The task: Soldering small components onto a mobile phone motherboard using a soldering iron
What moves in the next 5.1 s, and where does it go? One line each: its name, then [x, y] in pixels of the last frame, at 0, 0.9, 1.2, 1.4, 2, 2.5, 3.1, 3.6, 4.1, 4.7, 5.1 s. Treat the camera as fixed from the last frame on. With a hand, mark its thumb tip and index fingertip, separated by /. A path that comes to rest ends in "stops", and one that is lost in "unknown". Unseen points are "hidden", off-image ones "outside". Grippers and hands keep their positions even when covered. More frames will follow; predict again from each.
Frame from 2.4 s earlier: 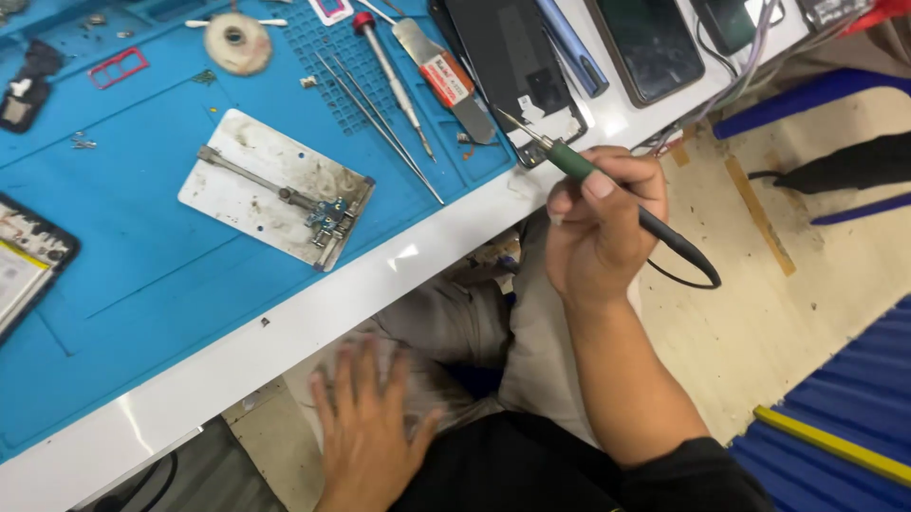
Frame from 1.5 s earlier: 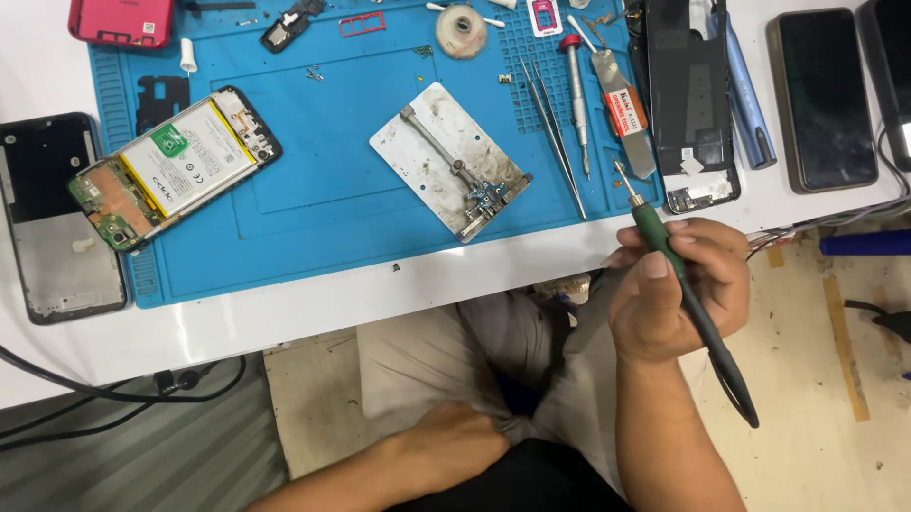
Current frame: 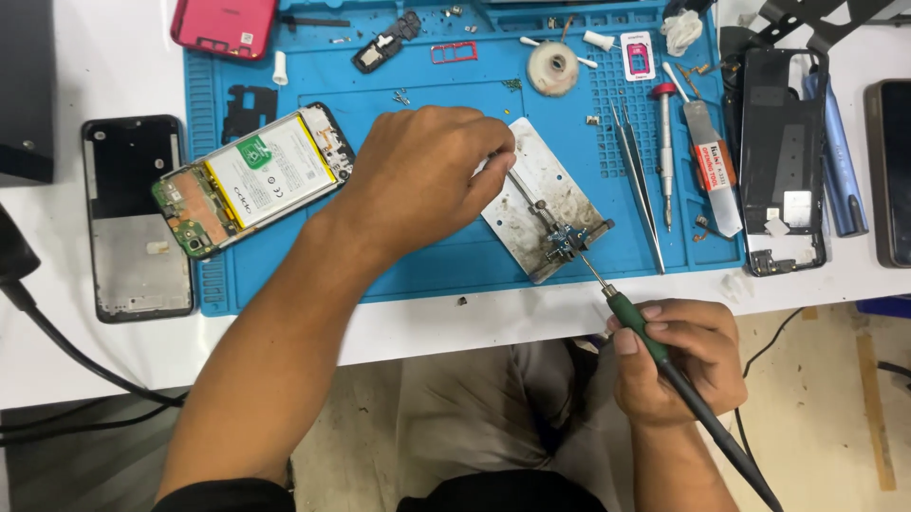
green and black soldering iron: [663, 361] [675, 354] [671, 354] [678, 358] [690, 363] [696, 361] [692, 359] [697, 363] [693, 364] [650, 368] [643, 366]
round white spool of desoldering wick: [552, 67] [552, 67] [552, 67] [552, 67] [552, 67] [561, 73] [586, 89] [575, 179] [529, 263] [528, 287] [528, 286]
left hand: [497, 152]/[491, 162] [278, 30]/[273, 50] [340, 43]/[334, 49] [350, 43]/[344, 46] [561, 103]/[555, 53] [572, 82]/[534, 53] [600, 124]/[587, 63] [582, 220]/[586, 161] [534, 290]/[541, 245] [538, 316]/[532, 275] [537, 313]/[533, 273]
right hand: [628, 331]/[654, 336] [641, 322]/[666, 328] [635, 322]/[659, 327] [640, 325]/[663, 327] [647, 328]/[669, 327] [651, 328]/[673, 325] [650, 326]/[673, 326] [661, 331]/[674, 329] [662, 334]/[676, 335] [617, 340]/[644, 343] [610, 335]/[636, 342]

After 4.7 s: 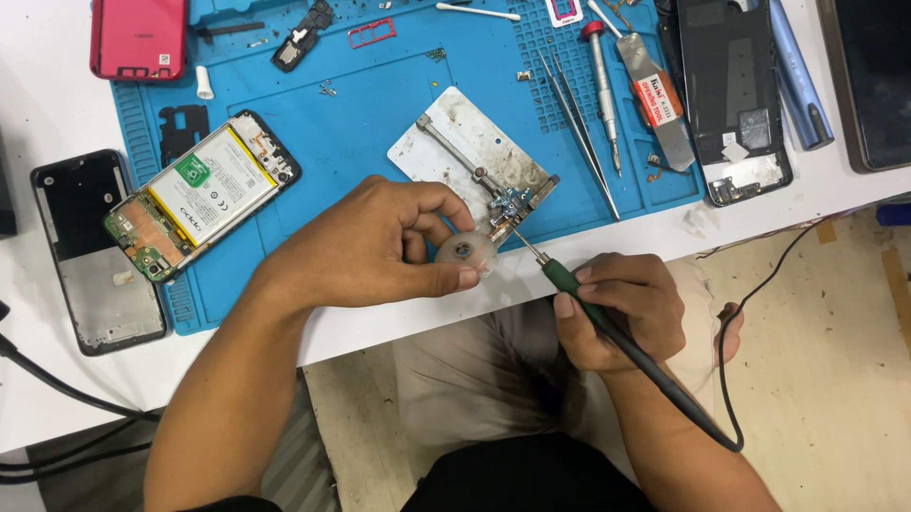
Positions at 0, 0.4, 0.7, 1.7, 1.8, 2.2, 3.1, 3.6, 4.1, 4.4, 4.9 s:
right hand: [563, 292]/[589, 292] [557, 289]/[582, 292] [556, 287]/[581, 290] [553, 290]/[574, 291] stops

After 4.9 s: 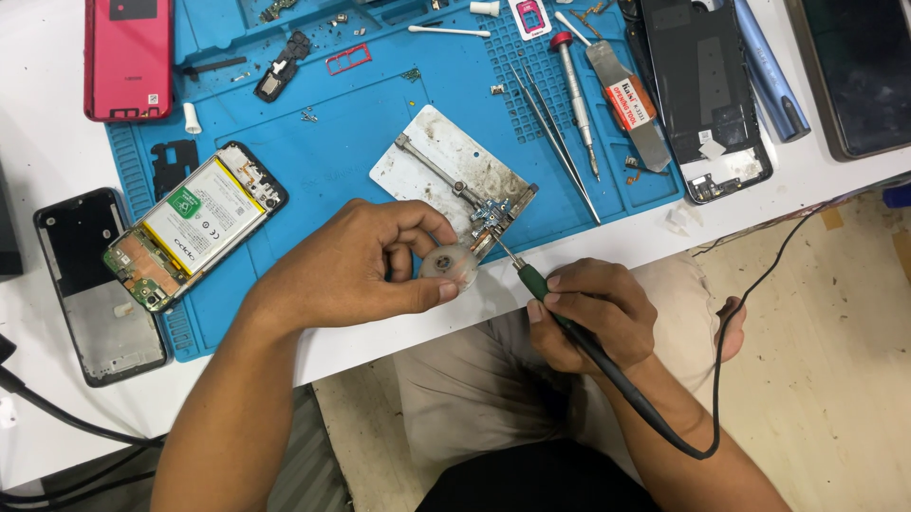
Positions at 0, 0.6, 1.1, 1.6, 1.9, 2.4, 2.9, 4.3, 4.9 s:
round white spool of desoldering wick: [448, 266] [447, 265] [447, 264] [445, 263] [447, 260] [445, 251] [441, 241] [442, 257] [447, 262]
left hand: [453, 292]/[455, 251] [452, 293]/[456, 249] [451, 290]/[455, 249] [453, 290]/[459, 245] [454, 288]/[458, 240] [453, 279]/[457, 230] [449, 265]/[454, 226] [450, 283]/[457, 240] [453, 290]/[462, 245]

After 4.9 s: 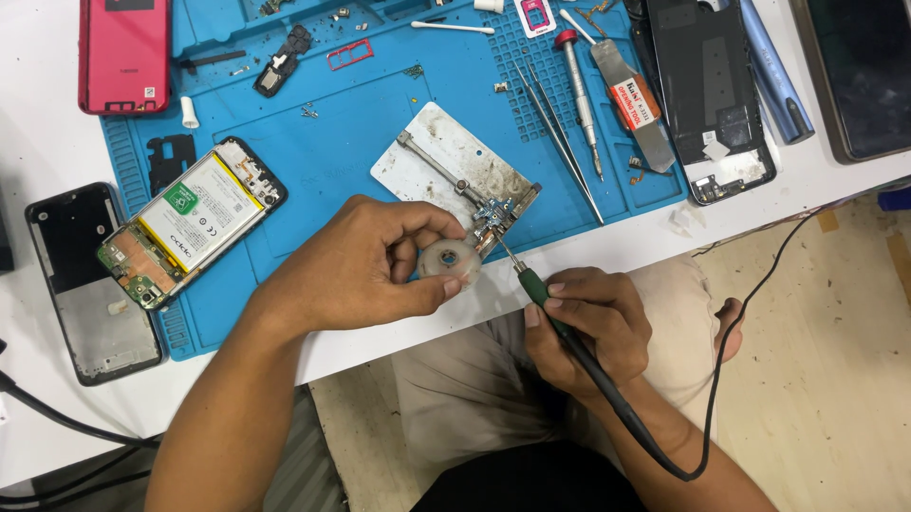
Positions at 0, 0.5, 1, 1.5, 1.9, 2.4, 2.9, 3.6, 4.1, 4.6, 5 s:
round white spool of desoldering wick: [448, 262] [451, 263] [450, 265] [449, 263] [441, 253] [441, 246] [439, 245] [438, 242] [449, 259] [457, 267] [457, 268]
left hand: [455, 290]/[464, 245] [458, 293]/[465, 250] [456, 295]/[466, 251] [453, 292]/[465, 245] [449, 279]/[457, 237] [449, 272]/[453, 229] [451, 270]/[454, 230] [443, 266]/[452, 226] [457, 287]/[466, 244] [467, 298]/[474, 260] [468, 298]/[474, 259]

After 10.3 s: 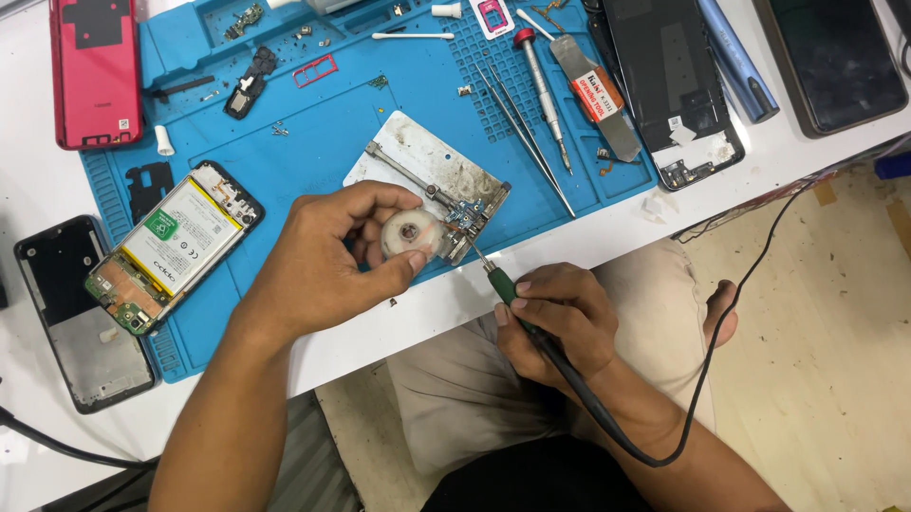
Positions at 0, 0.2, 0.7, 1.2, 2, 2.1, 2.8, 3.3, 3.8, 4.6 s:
round white spool of desoldering wick: [411, 236] [409, 231] [410, 225] [406, 227] [416, 251] [414, 250] [424, 261] [436, 271] stops
left hand: [424, 255]/[423, 213] [421, 252]/[420, 207] [427, 242]/[418, 199] [424, 242]/[415, 202] [421, 276]/[428, 229] [420, 276]/[426, 229] [428, 286]/[437, 238] [441, 297]/[450, 251] stops

